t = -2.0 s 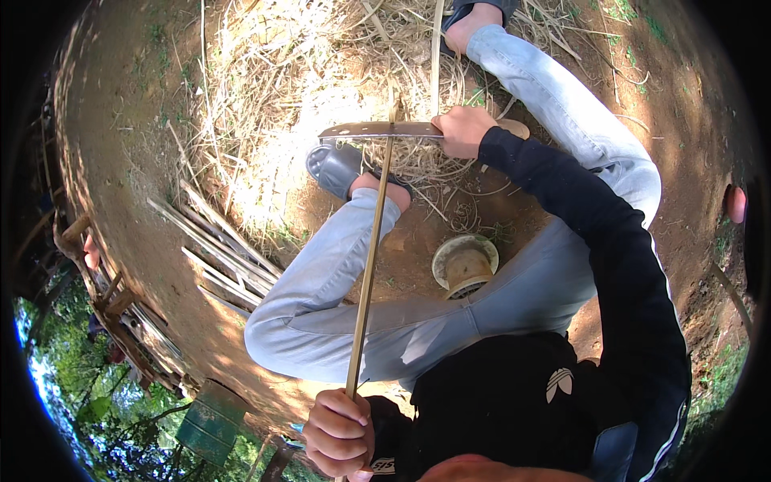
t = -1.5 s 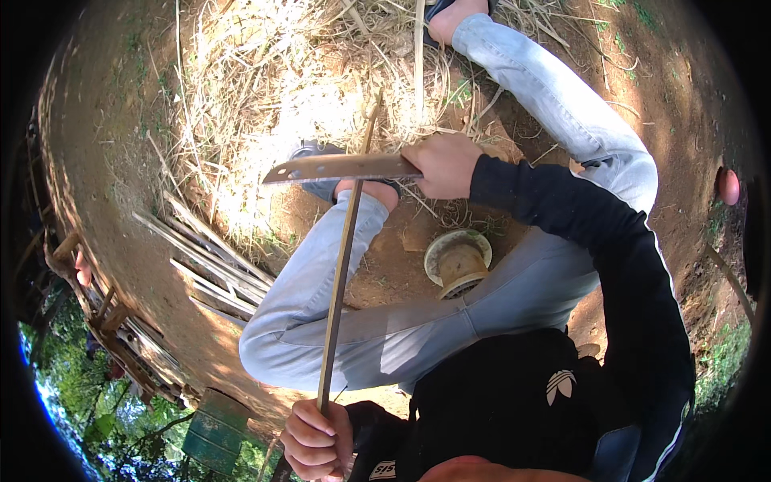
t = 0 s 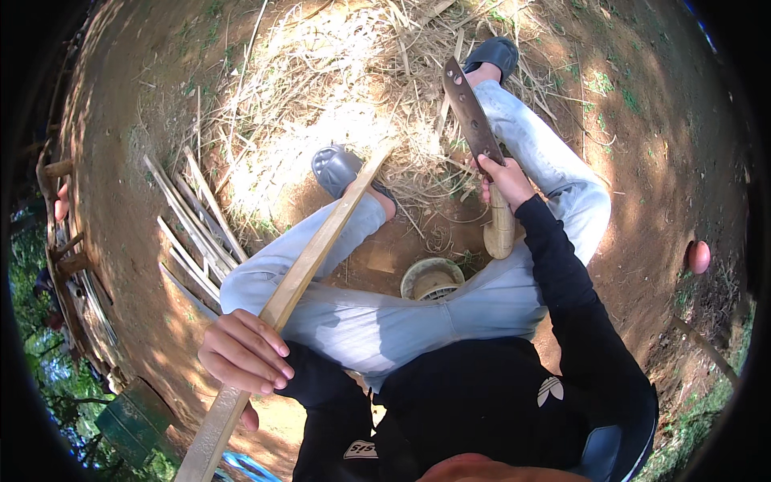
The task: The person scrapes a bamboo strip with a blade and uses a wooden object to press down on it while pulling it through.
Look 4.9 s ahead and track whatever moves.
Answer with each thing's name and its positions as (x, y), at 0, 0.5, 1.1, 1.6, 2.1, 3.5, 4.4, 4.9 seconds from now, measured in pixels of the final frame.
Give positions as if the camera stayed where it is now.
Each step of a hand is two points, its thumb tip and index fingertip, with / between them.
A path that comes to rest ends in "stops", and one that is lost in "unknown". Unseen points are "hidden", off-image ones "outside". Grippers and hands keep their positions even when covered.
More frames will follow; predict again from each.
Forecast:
machete with perforated blade and wooden handle: (483, 145) (494, 155) (479, 159) (394, 176) (381, 199) (388, 178) (373, 198) (393, 169)
flat bamboo strip: (301, 272) (349, 297) (394, 273) (324, 248) (337, 239) (348, 219) stops
left hand: (256, 426)/(265, 390) (357, 439)/(360, 406) (429, 432)/(426, 392) (272, 437)/(257, 366) (253, 417)/(230, 384) (253, 396)/(243, 361) (245, 395)/(244, 354) (239, 396)/(243, 351)
right hand: (481, 157)/(475, 171) (487, 162)/(478, 172) (466, 169)/(466, 178) (412, 191)/(412, 187) (411, 209)/(400, 194) (407, 197)/(400, 183) (406, 199)/(401, 188) (411, 186)/(411, 178)

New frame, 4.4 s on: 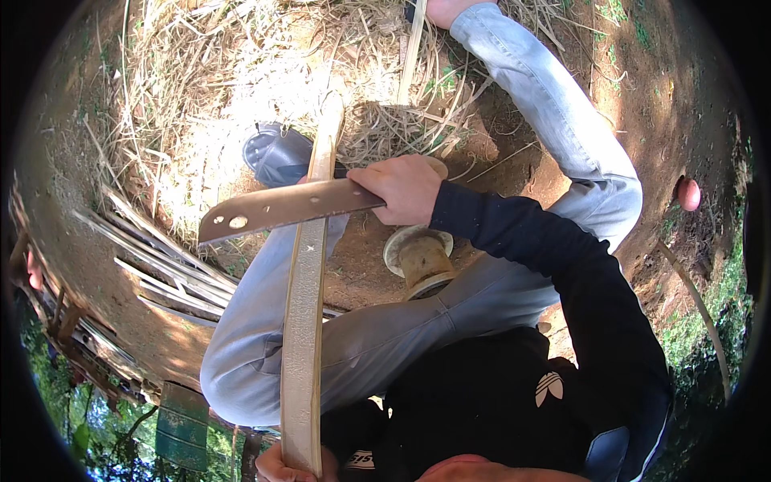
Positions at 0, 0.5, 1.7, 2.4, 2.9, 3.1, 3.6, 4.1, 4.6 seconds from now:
machete with perforated blade and wooden handle: (335, 196) (353, 142) (388, 133) (406, 126) (416, 120) (423, 110) (420, 151) (427, 124) (433, 125)
flat bamboo strip: (306, 277) (310, 281) (305, 289) (304, 291) (295, 315) (285, 417) (285, 469) (281, 462) (256, 452)
left hand: outside outside outside outside outside outside (304, 478)/(275, 453) (295, 474)/(266, 444) (246, 463)/(225, 455)
right hand: (379, 189)/(369, 173) (381, 162)/(379, 150) (411, 167)/(409, 154) (435, 136)/(439, 133) (436, 136)/(442, 132) (438, 125)/(453, 123) (436, 173)/(443, 145) (441, 147)/(448, 127) (443, 150)/(447, 117)

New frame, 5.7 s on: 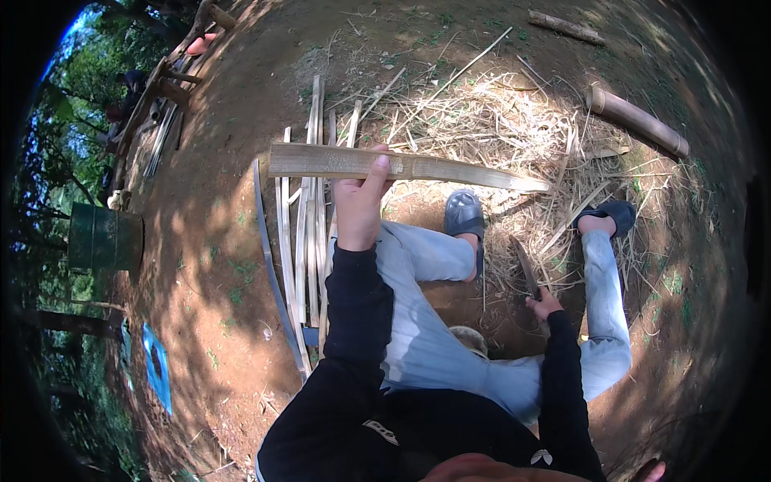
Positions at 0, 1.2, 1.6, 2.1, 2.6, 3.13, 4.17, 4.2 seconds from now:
machete with perforated blade and wooden handle: (532, 283) (530, 281) (531, 282) (531, 283) (531, 282) (532, 284) (553, 261) (554, 262)
flat bamboo strip: (404, 166) (391, 169) (388, 180) (383, 184) (380, 188) (383, 203) (480, 281) (488, 289)
left hand: (367, 157)/(370, 146) (358, 176)/(371, 160) (333, 170)/(325, 149) (351, 172)/(330, 148) (328, 180)/(317, 161) (333, 201)/(338, 186) (414, 376)/(422, 346) (431, 390)/(434, 363)
right hand: (527, 298)/(539, 291) (523, 297)/(537, 285) (523, 295)/(538, 285) (523, 297)/(537, 286) (526, 298)/(539, 284) (530, 303)/(538, 286) (543, 280)/(541, 277) (542, 283)/(540, 276)

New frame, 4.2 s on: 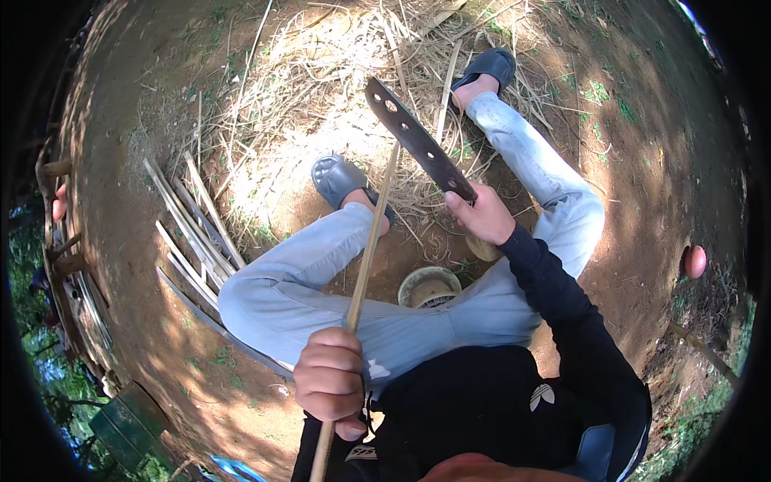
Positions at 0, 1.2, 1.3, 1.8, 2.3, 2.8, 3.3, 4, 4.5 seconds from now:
machete with perforated blade and wooden handle: (441, 169) (402, 293) (398, 329) (398, 259) (390, 250) (390, 231) (380, 228) (374, 217) (407, 154)
flat bamboo strip: (360, 287) (396, 262) (394, 276) (392, 287) (395, 296) (378, 284) (372, 272) (354, 246) (366, 245)
left hand: (368, 435)/(359, 399) (428, 430)/(405, 410) (422, 433)/(399, 410) (425, 429)/(402, 407) (425, 427)/(404, 403) (395, 434)/(380, 405) (382, 428)/(363, 402) (338, 434)/(326, 415) (356, 437)/(340, 421)
right hand: (442, 200)/(438, 191) (447, 298)/(442, 278) (450, 302)/(444, 283) (447, 276)/(442, 259) (437, 254)/(434, 235) (427, 250)/(423, 233) (424, 220)/(422, 204) (414, 213)/(410, 198) (422, 183)/(420, 170)

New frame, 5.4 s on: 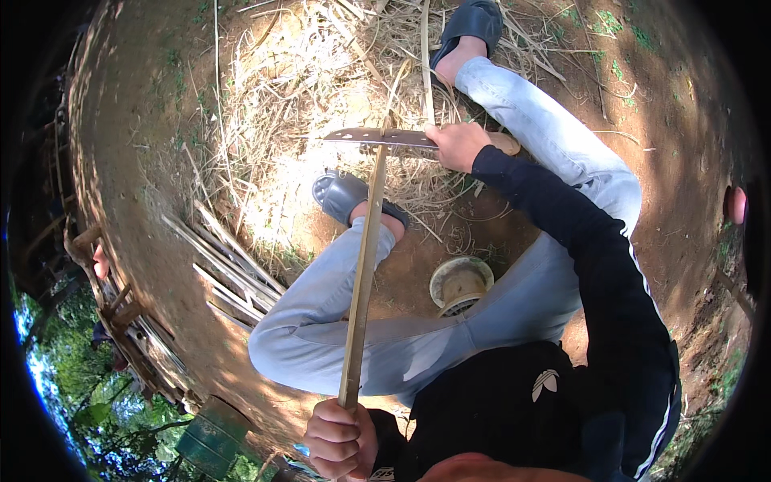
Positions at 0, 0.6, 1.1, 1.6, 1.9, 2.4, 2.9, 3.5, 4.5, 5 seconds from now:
machete with perforated blade and wooden handle: (416, 139) (389, 154) (437, 124) (462, 125) (463, 138) (464, 143) (460, 145) (458, 147) (448, 154) (459, 146)
flat bamboo strip: (363, 283) (352, 298) (256, 369) (183, 418) (202, 271) (357, 261) (367, 222) (355, 226) (351, 233) (337, 250)
left hand: (348, 471)/(345, 456) (354, 462)/(358, 445) (243, 411)/(251, 396) (182, 436)/(172, 406) (180, 304)/(185, 278) (414, 341)/(372, 296) (409, 296)/(434, 294) (421, 298)/(423, 278) (415, 283)/(418, 265) (400, 333)/(400, 274)
right hand: (431, 143)/(432, 133) (420, 157)/(423, 149) (457, 140)/(466, 127) (463, 158)/(474, 148) (467, 153)/(478, 143) (467, 163)/(477, 155) (464, 163)/(478, 159) (463, 163)/(474, 152) stops

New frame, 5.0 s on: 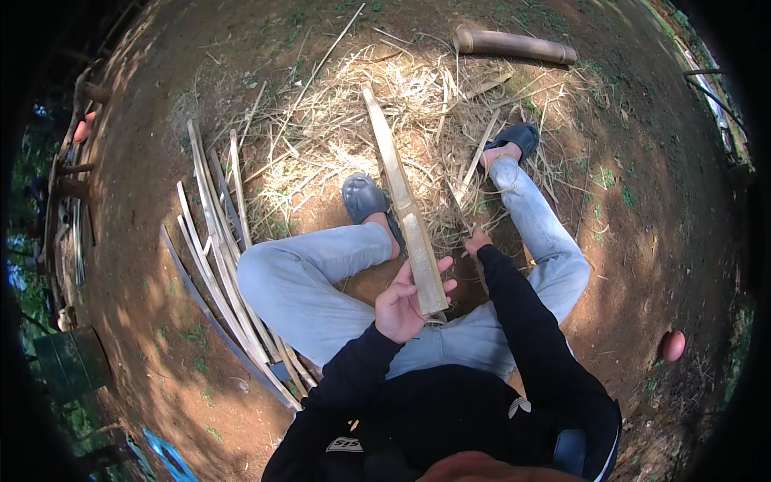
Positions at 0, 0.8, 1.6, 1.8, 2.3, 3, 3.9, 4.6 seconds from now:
machete with perforated blade and wooden handle: (465, 222) (462, 224) (461, 224) (466, 223) (462, 224) (477, 219) (482, 218) (488, 251)
flat bamboo strip: (402, 202) (403, 202) (393, 204) (399, 199) (401, 163) (332, 185) (236, 260) (227, 234)
left hand: (415, 288)/(428, 249) (425, 284)/(429, 254) (414, 277)/(419, 256) (422, 284)/(420, 258) (419, 293)/(422, 257) (341, 278)/(373, 272) (290, 302)/(285, 288) (261, 315)/(239, 296)
right hand: (462, 238)/(474, 234) (460, 240)/(473, 235) (458, 239)/(471, 235) (464, 237)/(477, 231) (461, 239)/(474, 230) (470, 235)/(482, 219) (479, 233)/(488, 224) (489, 248)/(483, 255)

